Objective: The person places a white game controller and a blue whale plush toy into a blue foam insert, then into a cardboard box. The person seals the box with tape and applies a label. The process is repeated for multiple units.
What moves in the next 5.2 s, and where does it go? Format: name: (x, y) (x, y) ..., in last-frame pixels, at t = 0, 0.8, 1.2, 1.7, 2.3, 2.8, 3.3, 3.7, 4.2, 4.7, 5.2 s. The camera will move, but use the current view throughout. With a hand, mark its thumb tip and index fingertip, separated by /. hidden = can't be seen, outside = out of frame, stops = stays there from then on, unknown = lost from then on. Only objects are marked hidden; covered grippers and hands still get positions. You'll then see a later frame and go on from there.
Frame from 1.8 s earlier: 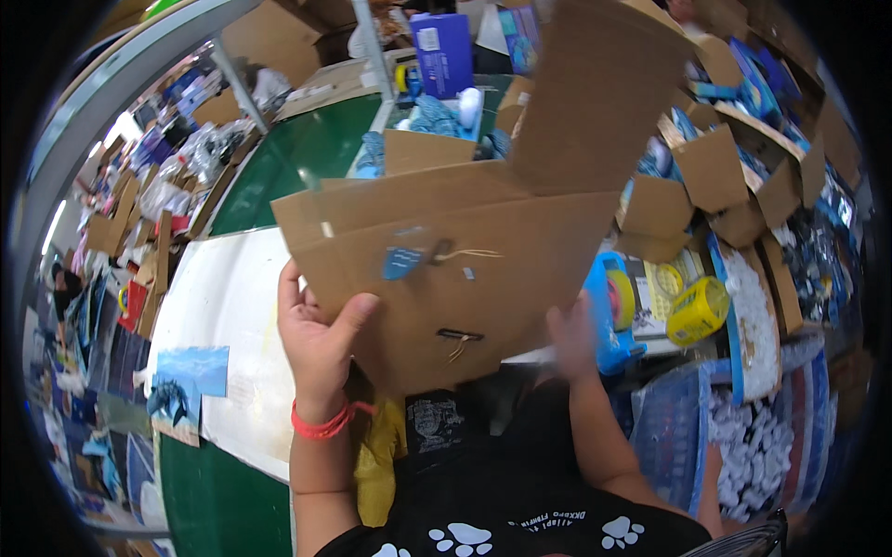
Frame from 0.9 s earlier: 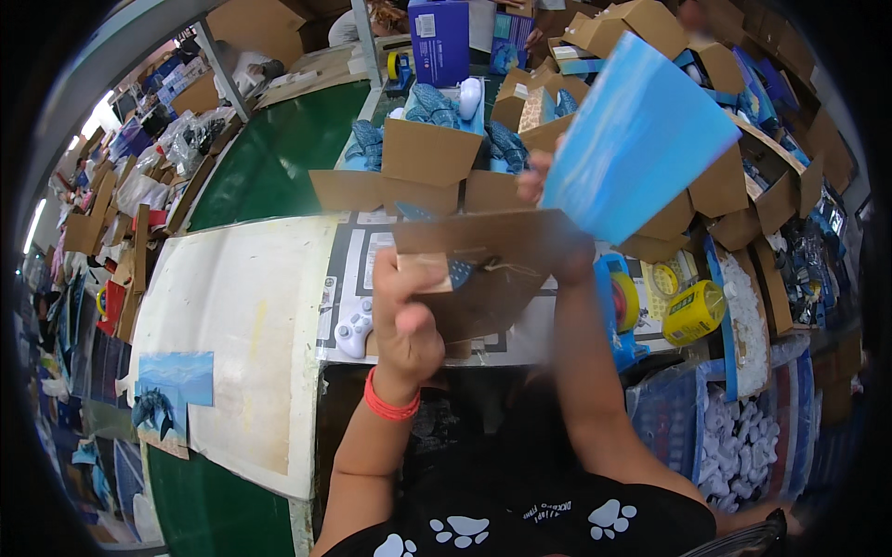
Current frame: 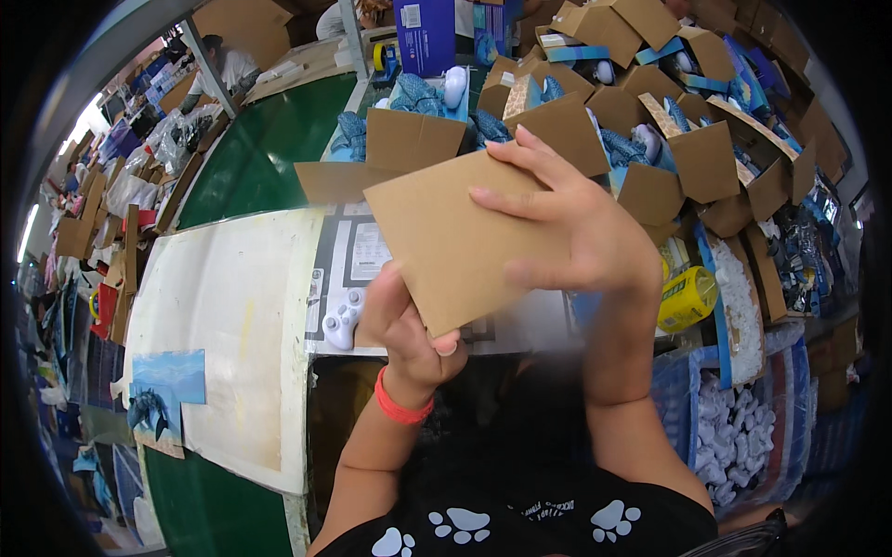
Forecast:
cardboard insert with blue whale toy attached: (460, 244) (456, 207) (464, 220) (460, 218) (459, 230) (444, 235) (500, 229) (513, 235) (526, 239) (511, 237) (526, 241)
left hand: (449, 320)/(434, 267) (454, 260)/(438, 227) (432, 271)/(417, 234) (400, 267)/(396, 245) (367, 283)/(361, 253) (341, 276)/(333, 249) (483, 298)/(481, 272) (520, 317)/(516, 291) (524, 317)/(524, 292) (427, 270)/(415, 243) (438, 251)/(429, 231)
right hand: (511, 278)/(486, 197) (473, 250)/(473, 223) (473, 253)/(472, 233) (526, 257)/(545, 220) (619, 330)/(614, 335) (626, 348)/(618, 357) (610, 347)/(606, 349) (557, 314)/(534, 331) (554, 315)/(537, 337) (471, 281)/(466, 261) (505, 261)/(515, 252)

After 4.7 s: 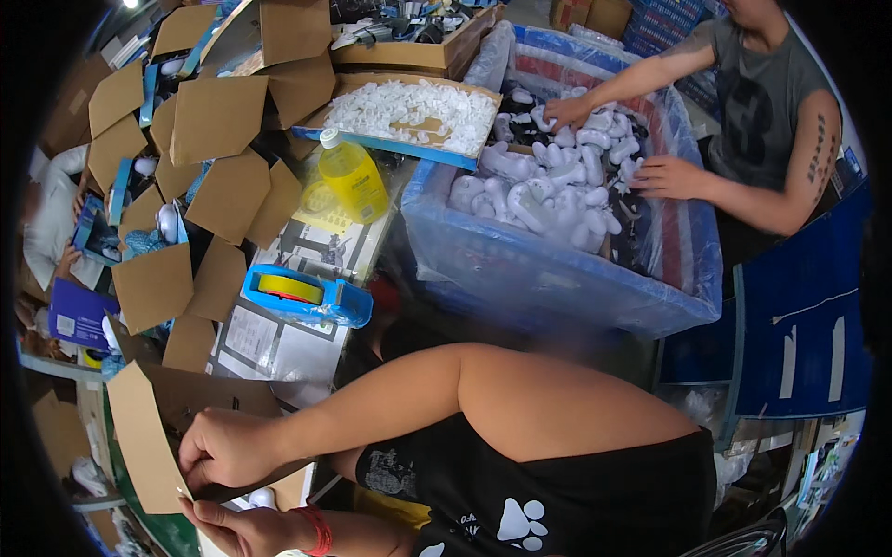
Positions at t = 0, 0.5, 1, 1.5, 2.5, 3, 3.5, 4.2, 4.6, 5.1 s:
cardboard insert with blue whale toy attached: (181, 425) (182, 418) (175, 447) (175, 438) (176, 391) (161, 398) (164, 395) (167, 411) (169, 429) (177, 438)
left hand: (191, 505)/(179, 497) (179, 494)/(172, 483) (183, 492)/(161, 479) (205, 471)/(157, 442) (185, 421)/(153, 371) (191, 402)/(155, 364) (192, 377)/(154, 344) (203, 414)/(165, 375) (204, 426)/(185, 396) (207, 440)/(187, 419)
right hand: (195, 488)/(186, 480) (174, 474)/(168, 466) (169, 476)/(162, 470) (215, 358)/(165, 324) (368, 295)/(378, 300) (220, 310)/(230, 317) (184, 329)/(209, 338) (201, 363)/(222, 353) (194, 349)/(200, 345) (231, 401)/(199, 395)

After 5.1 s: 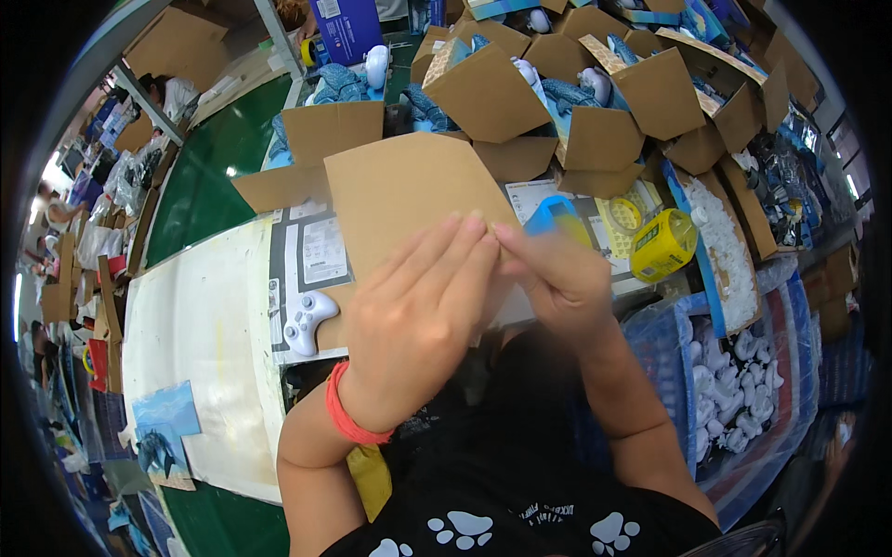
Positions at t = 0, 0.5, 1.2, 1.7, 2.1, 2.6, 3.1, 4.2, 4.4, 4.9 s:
cardboard insert with blue whale toy attached: (415, 216) (448, 222) (454, 255) (452, 274) (444, 280) (419, 246) (473, 237) (478, 250) (464, 253) (454, 253)
left hand: (461, 264)/(484, 234) (400, 358)/(396, 343) (344, 260)/(352, 244) (465, 241)/(447, 224) (484, 234)/(464, 214) (488, 294)/(474, 229) (501, 268)/(491, 209) (498, 258)/(473, 213) (497, 256)/(483, 214) (497, 260)/(485, 216)
right hand: (504, 266)/(497, 230) (545, 194)/(535, 171) (515, 291)/(515, 291) (533, 237)/(572, 203) (531, 244)/(544, 227) (452, 299)/(514, 221) (615, 267)/(618, 253) (608, 326)/(613, 330) (609, 286)/(608, 295) (503, 246)/(545, 256)

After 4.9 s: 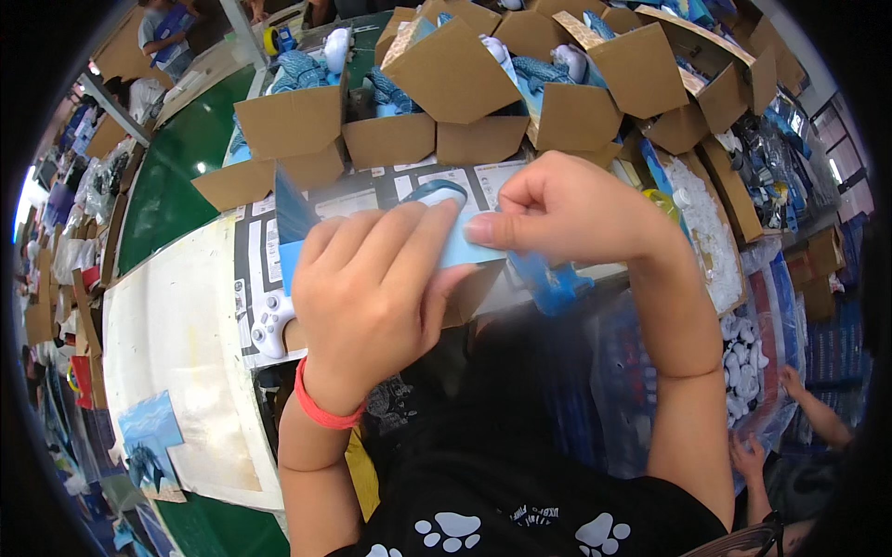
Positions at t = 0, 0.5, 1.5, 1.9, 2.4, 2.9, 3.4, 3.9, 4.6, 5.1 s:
cardboard insert with blue whale toy attached: (411, 251) (398, 254) (407, 260) (408, 239) (405, 236) (400, 231) (405, 245) (408, 248) (411, 240) (360, 248)
white game controller: (272, 324) (272, 324) (272, 324) (272, 324) (272, 324) (272, 324) (272, 324) (272, 324) (272, 324) (306, 308)
left hand: (459, 257)/(443, 208) (425, 265)/(486, 221) (449, 224)/(438, 183) (450, 219)/(434, 182) (475, 200)/(447, 161) (458, 213)/(472, 170) (434, 217)/(460, 180) (451, 206)/(461, 179) (382, 288)/(309, 252) (313, 321)/(290, 286)
right hand: (466, 241)/(515, 248) (502, 274)/(517, 264) (586, 296)/(580, 306) (592, 308)/(594, 312) (500, 182)/(507, 210) (506, 207)/(493, 213) (487, 211)/(469, 208) (469, 197)/(448, 204) (497, 185)/(481, 158) (589, 239)/(622, 207)

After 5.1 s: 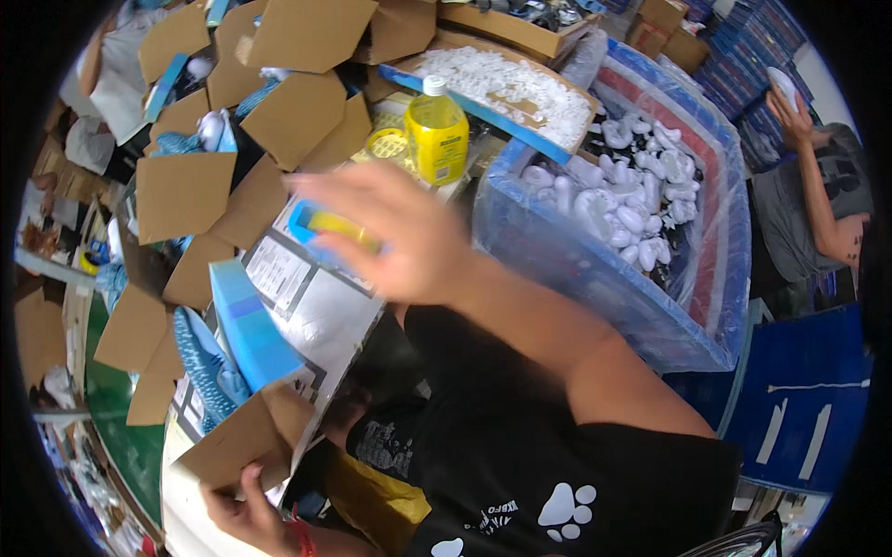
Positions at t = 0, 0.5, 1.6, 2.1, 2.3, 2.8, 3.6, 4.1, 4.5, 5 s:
white game controller: (229, 462) (234, 428) (299, 521) (329, 450) (339, 418) (332, 377) (264, 399) (332, 381) (361, 380) (375, 363)
left hand: (246, 457)/(214, 446) (272, 407)/(235, 402) (321, 503)/(263, 531) (364, 441)/(288, 447) (364, 416)/(284, 420) (378, 400)/(303, 336) (241, 412)/(247, 376) (332, 401)/(314, 373) (371, 386)/(377, 372) (387, 359)/(394, 344)
right hand: (334, 232)/(316, 188) (579, 201)/(576, 188) (333, 496)/(282, 461) (352, 394)/(330, 445) (344, 382)/(335, 435) (341, 380)/(355, 426) (318, 335)/(307, 343) (529, 90)/(535, 87) (501, 97)/(508, 93) (508, 77)/(505, 75)

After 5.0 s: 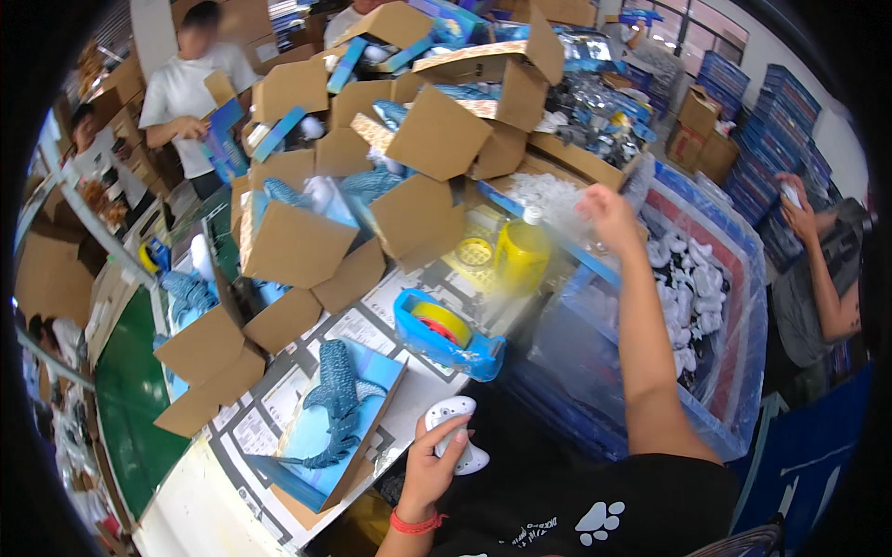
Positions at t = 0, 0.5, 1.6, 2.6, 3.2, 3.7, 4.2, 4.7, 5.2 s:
cardboard insert with blue whale toy attached: (332, 425) (332, 425) (344, 417) (348, 418) stops
white game controller: (456, 434) (437, 455) (373, 361) (391, 374) (405, 391) stops
left hand: (462, 433)/(470, 422) (439, 461)/(438, 465) (374, 375)/(364, 344) (409, 398)/(396, 360) (402, 423)/(407, 368) (403, 420)/(407, 366) unknown
right hand: (581, 210)/(578, 206) (462, 461)/(462, 450) (410, 399)/(421, 410) (412, 400)/(423, 397) (433, 377)/(438, 408) (423, 403)/(422, 397) (426, 395)/(428, 392) (425, 400)/(422, 406) (425, 385)/(422, 406)

